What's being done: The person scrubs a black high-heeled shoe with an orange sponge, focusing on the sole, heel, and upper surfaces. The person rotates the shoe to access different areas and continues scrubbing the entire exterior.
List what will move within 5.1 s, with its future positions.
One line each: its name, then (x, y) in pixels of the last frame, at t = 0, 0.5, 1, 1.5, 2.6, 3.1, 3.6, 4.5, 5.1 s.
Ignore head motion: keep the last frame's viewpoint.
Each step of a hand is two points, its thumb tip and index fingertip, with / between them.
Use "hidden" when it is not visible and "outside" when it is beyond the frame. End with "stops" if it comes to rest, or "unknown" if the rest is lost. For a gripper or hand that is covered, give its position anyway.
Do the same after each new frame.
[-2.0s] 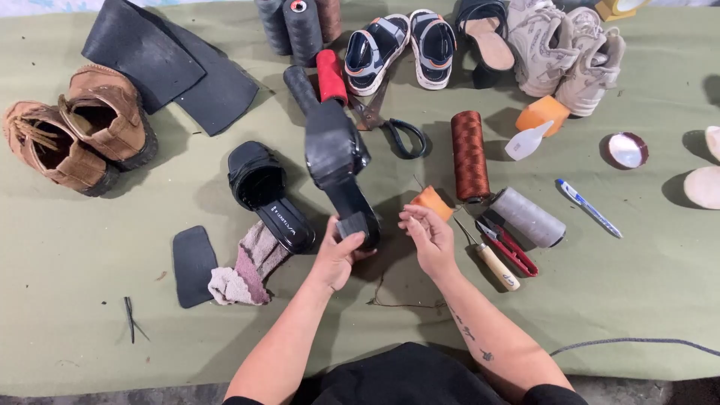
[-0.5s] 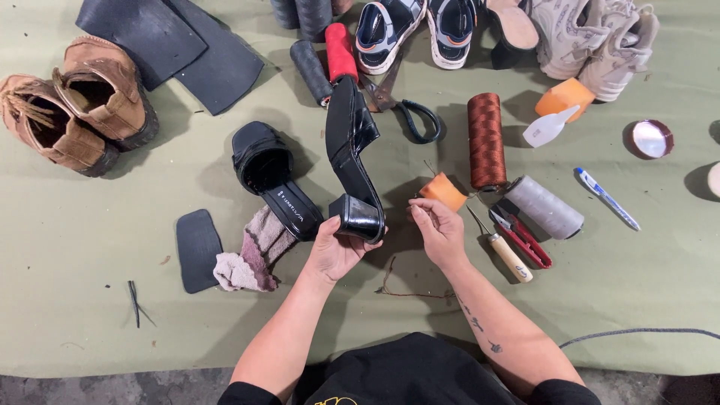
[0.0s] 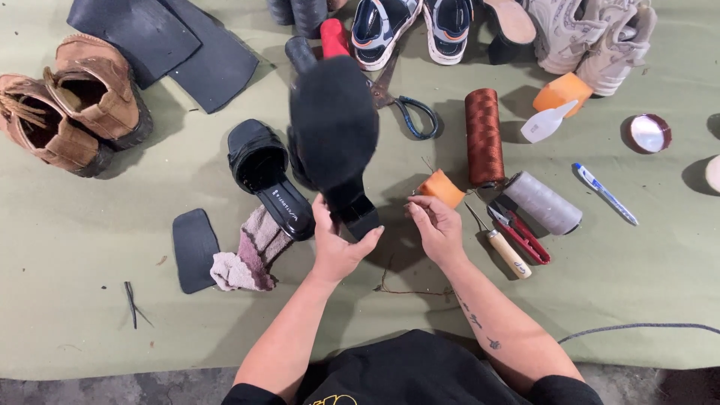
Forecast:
black high-heeled sandal: (336, 146) (408, 207) (371, 155) (356, 147) (369, 170) (377, 196) (379, 212) (375, 216) (375, 221)
orange sponge: (441, 190) (441, 190) (441, 190) (441, 190) (441, 190) (441, 190) (434, 206) (385, 194) (376, 198)
left hand: (381, 230)/(334, 188) (387, 238)/(341, 206) (397, 239)/(352, 194) (389, 231)/(356, 193) (368, 230)/(356, 204) (357, 241)/(352, 214) (370, 288)/(347, 223) (370, 283)/(351, 230) (371, 282)/(350, 230)
right hand: (413, 206)/(409, 200) (410, 208)/(407, 202) (407, 207)/(407, 205) (406, 210)/(404, 206) (401, 212)/(400, 207) (395, 223)/(395, 218) (430, 220)/(435, 204) (388, 204)/(382, 205) (384, 203)/(373, 204)

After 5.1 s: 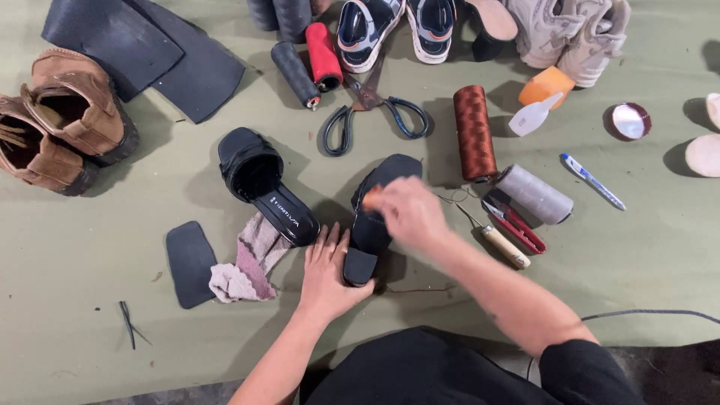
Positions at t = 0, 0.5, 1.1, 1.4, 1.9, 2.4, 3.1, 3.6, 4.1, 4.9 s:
black high-heeled sandal: (372, 222) (377, 220) (377, 214) (379, 209) (378, 217) (373, 218) (377, 220) (377, 219) (378, 219) (373, 207)
orange sponge: (372, 199) (386, 189) (405, 165) (381, 226) (389, 206) (378, 198) (400, 176) (389, 169) (398, 175) (452, 172)
left hand: (373, 283)/(349, 232) (372, 285)/(350, 231) (373, 286)/(349, 233) (375, 281)/(348, 232) (373, 281)/(349, 230) (374, 279)/(349, 231) (372, 286)/(351, 234) (375, 285)/(352, 234) (374, 286)/(351, 234) (349, 239)/(348, 230)
right hand: (380, 204)/(370, 205) (390, 195)/(381, 197) (410, 173)/(407, 163) (386, 229)/(378, 228) (396, 211)/(387, 209) (387, 198)/(368, 202) (395, 190)/(398, 176) (384, 178)/(389, 167) (398, 185)/(399, 178) (464, 183)/(469, 164)

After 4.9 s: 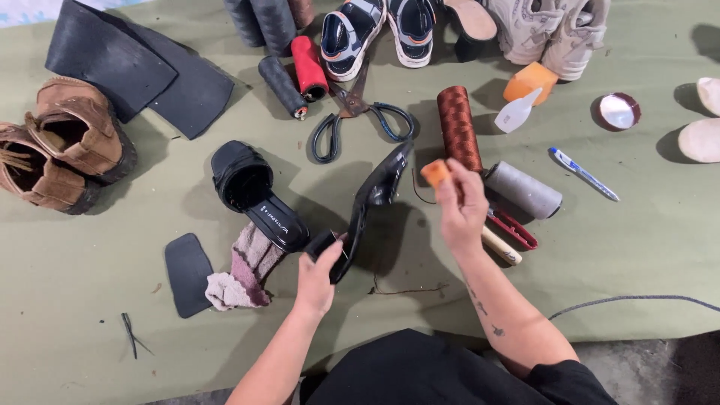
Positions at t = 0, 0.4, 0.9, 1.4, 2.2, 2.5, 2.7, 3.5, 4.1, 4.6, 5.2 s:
black high-heeled sandal: (363, 210) (380, 198) (374, 188) (371, 186) (372, 186) (372, 182) (372, 184) (366, 188) (365, 188) (370, 186) (370, 182)
orange sponge: (435, 172) (402, 178) (387, 175) (368, 212) (357, 222) (373, 188) (364, 207) (370, 191) (356, 243) (354, 253) (360, 198)
left hand: (341, 243)/(340, 235) (342, 221)/(359, 229) (344, 219)/(362, 225) (334, 219)/(357, 223) (338, 225)/(362, 215) (343, 222)/(358, 226) (339, 220)/(356, 224) (344, 222)/(354, 221) (336, 224)/(362, 225) (345, 220)/(358, 223) (355, 220)/(358, 223)
right hand: (448, 182)/(452, 164) (398, 193)/(402, 184) (398, 175)/(395, 172) (375, 222)/(370, 217) (363, 234)/(363, 233) (380, 210)/(378, 209) (368, 222)/(369, 217) (380, 196)/(381, 194) (366, 249)/(361, 248) (361, 265)/(355, 255) (367, 202)/(363, 204)

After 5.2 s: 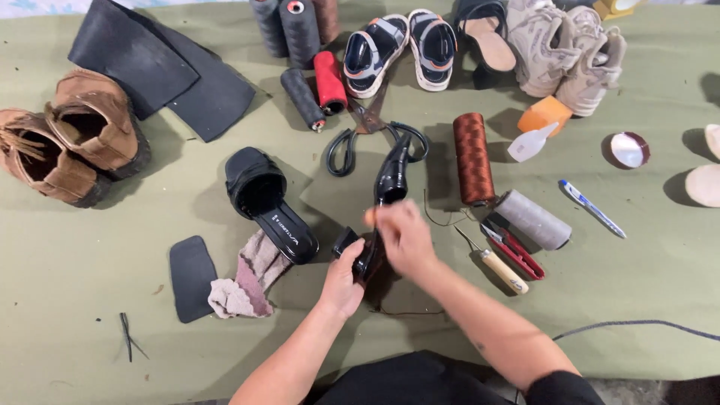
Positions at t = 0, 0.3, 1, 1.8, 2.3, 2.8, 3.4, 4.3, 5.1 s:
black high-heeled sandal: (382, 200) (382, 200) (367, 197) (366, 200) (368, 191) (367, 226) (379, 236) (391, 241) (389, 243)
orange sponge: (372, 216) (374, 213) (415, 225) (393, 256) (377, 278) (418, 234) (397, 233) (413, 211) (427, 210)
left hand: (365, 237)/(367, 240) (364, 236)/(367, 238) (317, 233)/(353, 233) (402, 254)/(398, 234) (407, 215)/(380, 190) (400, 181)/(398, 192) (402, 185)/(405, 195) (415, 191)/(418, 211) (442, 223)/(407, 214)
right hand: (379, 221)/(374, 222) (381, 221)/(377, 220) (435, 219)/(426, 217) (389, 261)/(382, 269) (387, 269)/(382, 274) (426, 232)/(424, 220) (400, 244)/(397, 235) (418, 224)/(417, 211) (439, 221)/(435, 205)

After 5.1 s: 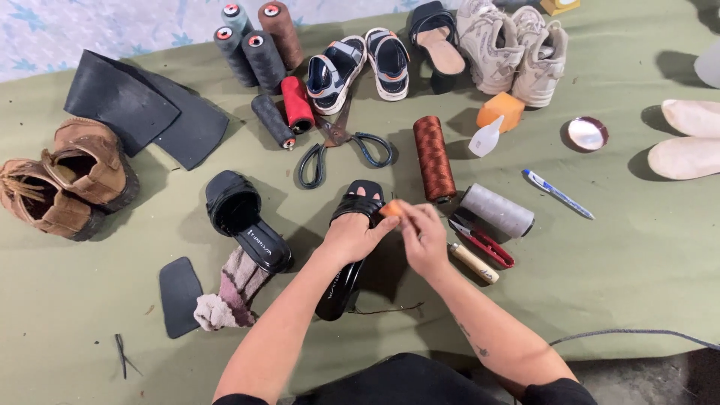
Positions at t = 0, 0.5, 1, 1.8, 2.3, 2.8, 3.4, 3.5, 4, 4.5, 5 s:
orange sponge: (391, 209) (379, 209) (378, 203) (374, 218) (369, 214) (353, 202) (351, 205) (345, 223) (343, 214) (357, 203) (370, 192)
left hand: (398, 218)/(374, 215) (401, 221)/(376, 212) (409, 257)/(375, 203) (390, 259)/(376, 222) (384, 247)/(376, 233) (375, 240)/(368, 231) (335, 230)/(333, 221) (330, 234)/(328, 224) (363, 222)/(357, 208) (377, 239)/(370, 221) (385, 238)/(373, 221)
right hand: (405, 219)/(399, 204) (382, 219)/(380, 212) (386, 207)/(384, 200) (381, 230)/(374, 227) (374, 224)/(370, 223) (358, 209)/(355, 208) (354, 211)/(353, 210) (353, 224)/(350, 225) (346, 219)/(348, 217) (381, 198)/(376, 193) (379, 196)/(375, 192)

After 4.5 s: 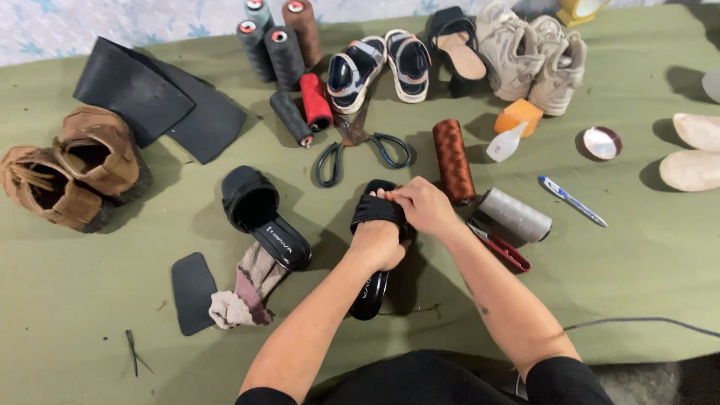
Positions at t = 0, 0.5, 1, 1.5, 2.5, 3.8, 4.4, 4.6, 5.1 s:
orange sponge: (373, 204) (386, 193) (401, 197) (407, 203) (367, 200) (394, 191) (375, 227) hidden hidden
left hand: (403, 241)/(393, 222) (409, 240)/(394, 223) (349, 239)/(346, 229) (370, 225)/(355, 209) (380, 236)/(356, 200) (369, 234)/(351, 201) (359, 226)/(351, 204) (347, 222)/(344, 204) (344, 220)/(356, 204)
right hand: (398, 199)/(392, 195) (395, 197)/(391, 194) (399, 203)/(401, 196) (405, 210)/(409, 203) (369, 202)/(368, 202) (399, 201)/(394, 193) (384, 230)/(379, 227) (381, 220)/(382, 227) (373, 225)/(366, 222)

